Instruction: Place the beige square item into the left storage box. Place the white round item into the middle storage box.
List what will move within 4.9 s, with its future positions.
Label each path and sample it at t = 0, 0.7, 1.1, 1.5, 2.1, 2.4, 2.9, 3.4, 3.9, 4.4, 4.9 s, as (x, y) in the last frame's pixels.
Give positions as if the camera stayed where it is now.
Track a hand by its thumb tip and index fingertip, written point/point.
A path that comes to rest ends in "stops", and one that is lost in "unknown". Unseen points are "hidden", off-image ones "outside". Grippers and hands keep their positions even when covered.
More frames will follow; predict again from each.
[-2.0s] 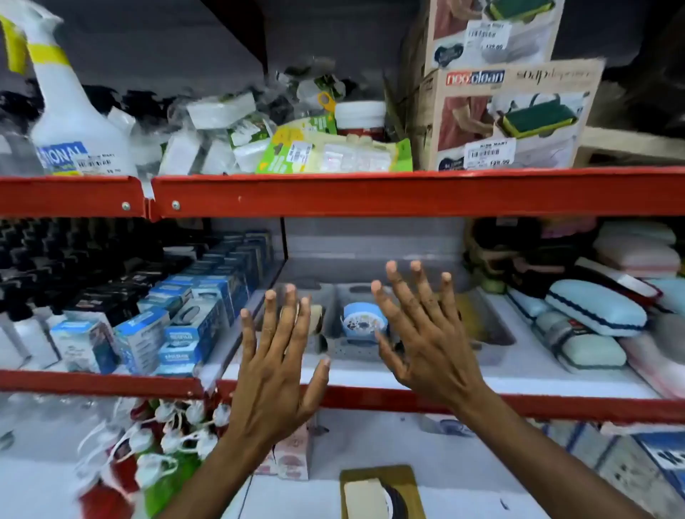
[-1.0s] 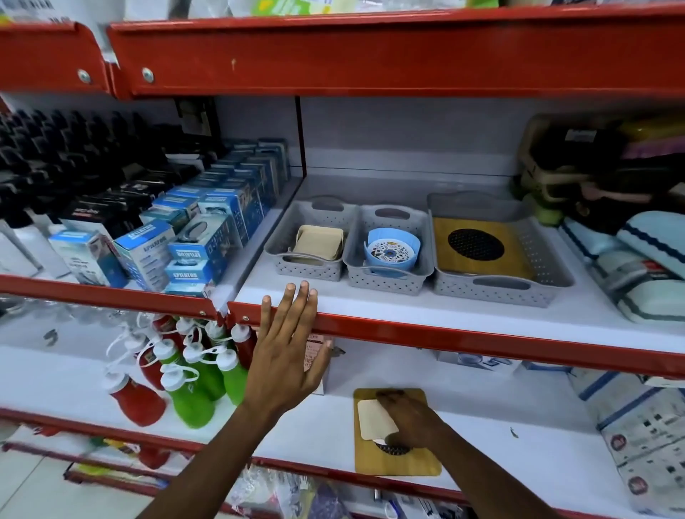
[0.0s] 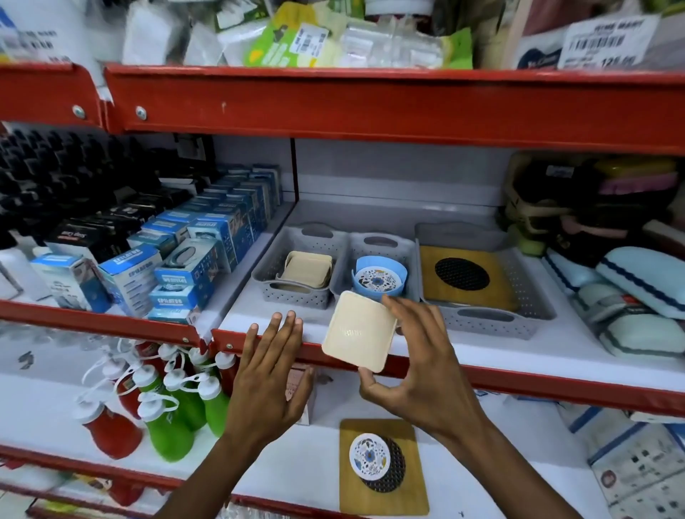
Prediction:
beige square lid: (360, 331) (307, 260) (304, 267) stops
white round patterned strainer: (369, 456) (369, 456) (369, 456) (369, 456) (371, 454) (369, 454) (382, 408) (368, 337) (388, 270) (377, 274) (375, 274)
left hand: (311, 367)/(300, 320) (312, 369)/(301, 322) (311, 368)/(302, 323) (310, 363)/(298, 320) (310, 360)/(298, 319) (309, 361)/(297, 320) (309, 360)/(299, 321) (310, 362)/(299, 322) (310, 361)/(302, 322) (309, 362)/(302, 321) (334, 408)/(320, 356)
right hand: (362, 371)/(385, 297) (306, 277)/(322, 251) (309, 275)/(321, 239) (365, 383)/(353, 329) (366, 477)/(375, 426) (362, 474)/(374, 423) (381, 444)/(399, 375) (355, 371)/(393, 310) (371, 292)/(409, 258) (364, 283)/(388, 270) (398, 382)/(394, 340)

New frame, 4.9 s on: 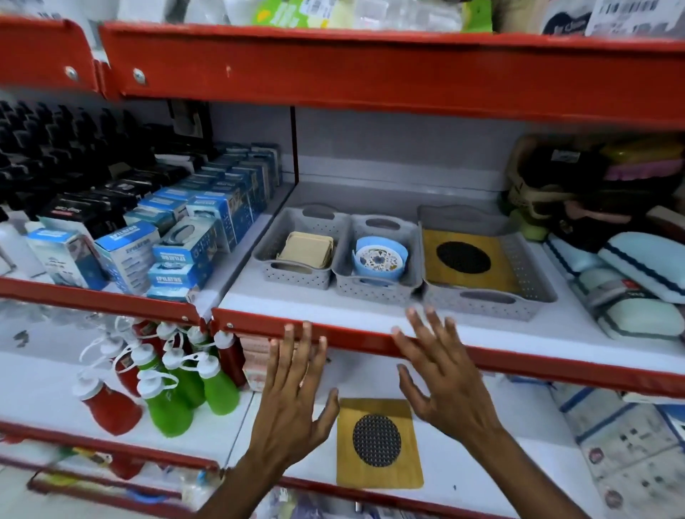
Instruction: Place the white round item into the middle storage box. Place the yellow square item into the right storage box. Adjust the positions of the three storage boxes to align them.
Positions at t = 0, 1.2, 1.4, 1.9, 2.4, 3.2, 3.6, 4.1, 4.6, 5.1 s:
beige square lid: (306, 249) (306, 249) (306, 249) (306, 249) (306, 249) (306, 249) (306, 249) (306, 249) (306, 249) (325, 249)
yellow square mat with black mesh center: (378, 441) (380, 405) (392, 353) (403, 295) (464, 253) (469, 252) (467, 258) (460, 254) (469, 258) (469, 258)
left hand: (335, 389)/(322, 337) (327, 416)/(331, 407) (328, 362)/(331, 345) (342, 288)/(348, 270) (419, 244)/(421, 233) (453, 267)/(456, 261) (448, 272)/(450, 272) (404, 228)/(419, 237) (360, 251)/(377, 261) (300, 239)/(317, 243)
right hand: (400, 363)/(397, 321) (431, 413)/(436, 400) (458, 365)/(470, 350) (463, 313)/(470, 291) (524, 315)/(500, 270) (498, 281)/(492, 268) (511, 280)/(504, 285) (476, 257)/(456, 257) (404, 262)/(417, 279) (347, 246)/(348, 261)

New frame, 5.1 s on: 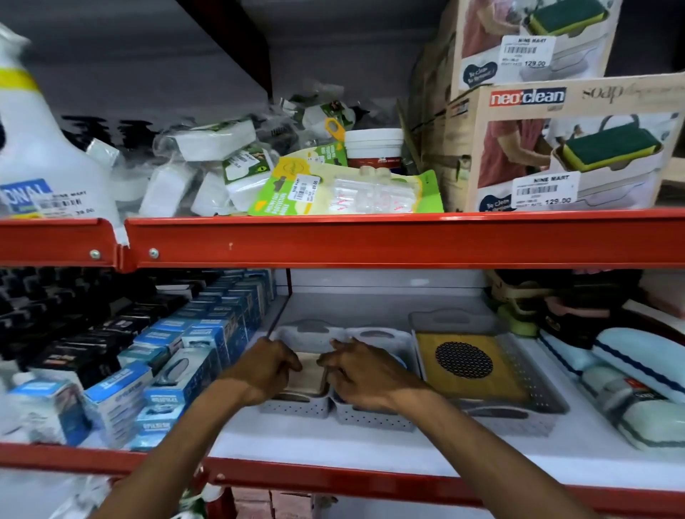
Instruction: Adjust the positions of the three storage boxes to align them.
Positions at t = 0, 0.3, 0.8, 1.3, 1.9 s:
beige square lid: (306, 373) (284, 369) (253, 419) stops
small gray perforated basket: (300, 370) (300, 370) (275, 373) (264, 405) (267, 406)
small gray perforated basket: (380, 372) (380, 372) (355, 375) (357, 406) (365, 411)
large gray perforated basket: (481, 371) (481, 371) (481, 371) (481, 371) (469, 386)
left hand: (281, 363)/(299, 364) (272, 365)/(291, 361) (280, 400)/(303, 395) (271, 447)/(290, 444) (286, 456)/(301, 444)
right hand: (329, 367)/(332, 382) (303, 372)/(321, 392) (349, 412)/(354, 415) (349, 454)/(342, 446) (467, 441)/(455, 454)

